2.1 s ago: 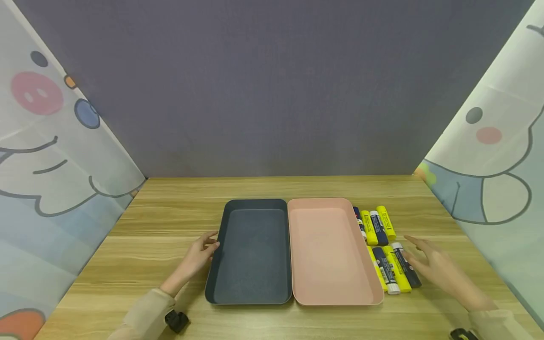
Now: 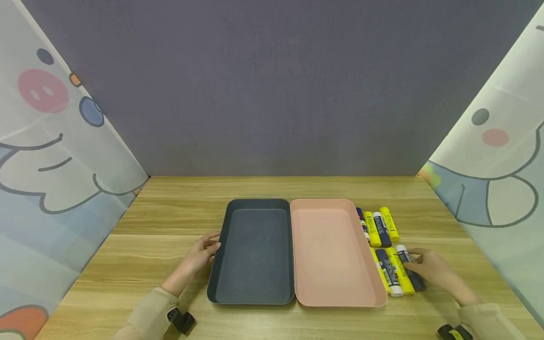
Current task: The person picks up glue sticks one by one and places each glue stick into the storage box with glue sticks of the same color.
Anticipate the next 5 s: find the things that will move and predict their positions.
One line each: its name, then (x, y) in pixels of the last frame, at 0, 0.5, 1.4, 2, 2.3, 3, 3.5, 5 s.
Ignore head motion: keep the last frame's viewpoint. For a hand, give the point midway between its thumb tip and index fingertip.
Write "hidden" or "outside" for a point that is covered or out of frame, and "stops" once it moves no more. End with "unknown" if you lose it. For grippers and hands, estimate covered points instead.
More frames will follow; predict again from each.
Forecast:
dark blue glue stick: (411, 268) (414, 264) (385, 233) (349, 223) (335, 216) (301, 208) (281, 209) (267, 223)
right hand: (412, 262) (418, 258) (387, 228) (348, 216) (332, 209) (298, 201) (276, 206) (265, 217)

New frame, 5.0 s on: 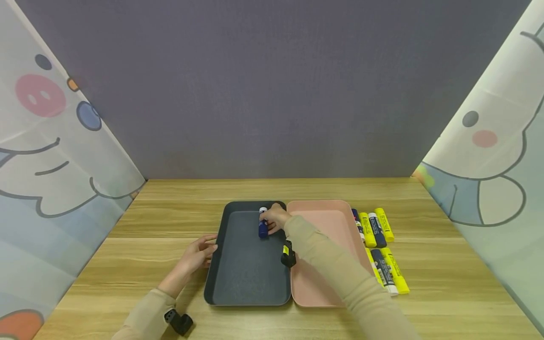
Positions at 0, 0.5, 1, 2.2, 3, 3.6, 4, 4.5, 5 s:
dark blue glue stick: (263, 223) (257, 224) (231, 225) stops
right hand: (262, 219) (262, 220) (260, 218) (310, 227) (353, 220) (377, 218) (387, 217) (391, 218) (392, 220)

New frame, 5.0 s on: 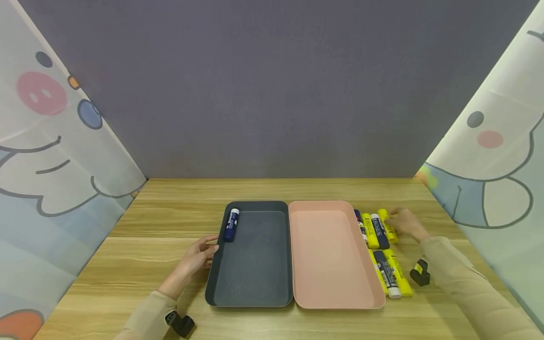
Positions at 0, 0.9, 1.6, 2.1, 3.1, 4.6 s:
yellow glue stick: (388, 226) (389, 226) (390, 219) (382, 213) (354, 211) (317, 219)
right hand: (395, 221) (393, 222) (393, 213) (386, 207) (356, 204) (317, 212)

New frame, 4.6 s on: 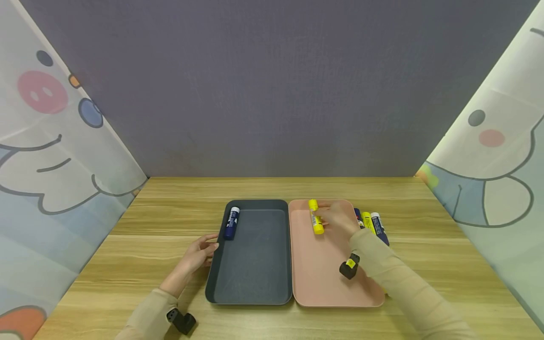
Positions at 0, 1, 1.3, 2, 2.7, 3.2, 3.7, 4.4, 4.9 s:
yellow glue stick: (316, 217) (311, 220) (310, 220) (296, 222) stops
right hand: (317, 211) (311, 216) (309, 216) (314, 214) (327, 214) (345, 213) (366, 214) (383, 218) (388, 221)

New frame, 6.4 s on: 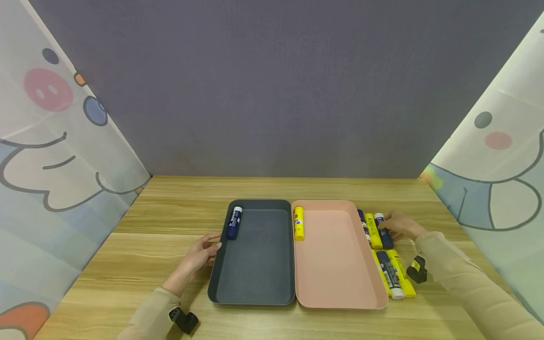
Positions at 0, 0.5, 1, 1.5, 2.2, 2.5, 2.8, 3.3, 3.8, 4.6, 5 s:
dark blue glue stick: (384, 230) (383, 224) (376, 216) (358, 211) (329, 206) (317, 207) (307, 208) (291, 211) (279, 216) (274, 224) (269, 225)
right hand: (387, 231) (387, 224) (379, 212) (359, 203) (327, 200) (315, 201) (303, 203) (285, 208) (274, 214) (270, 218) (268, 219)

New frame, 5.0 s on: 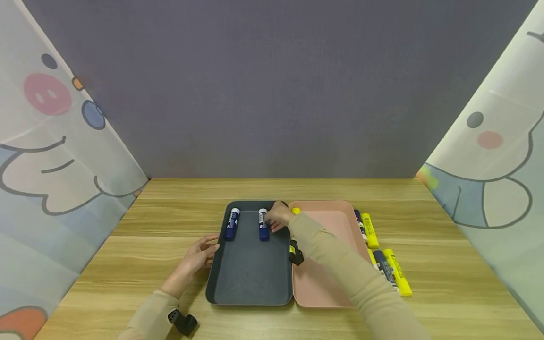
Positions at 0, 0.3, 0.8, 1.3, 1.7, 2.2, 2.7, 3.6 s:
right hand: (266, 220) (261, 219) (264, 219) (283, 221) (303, 220) (329, 219) (351, 221) (391, 242)

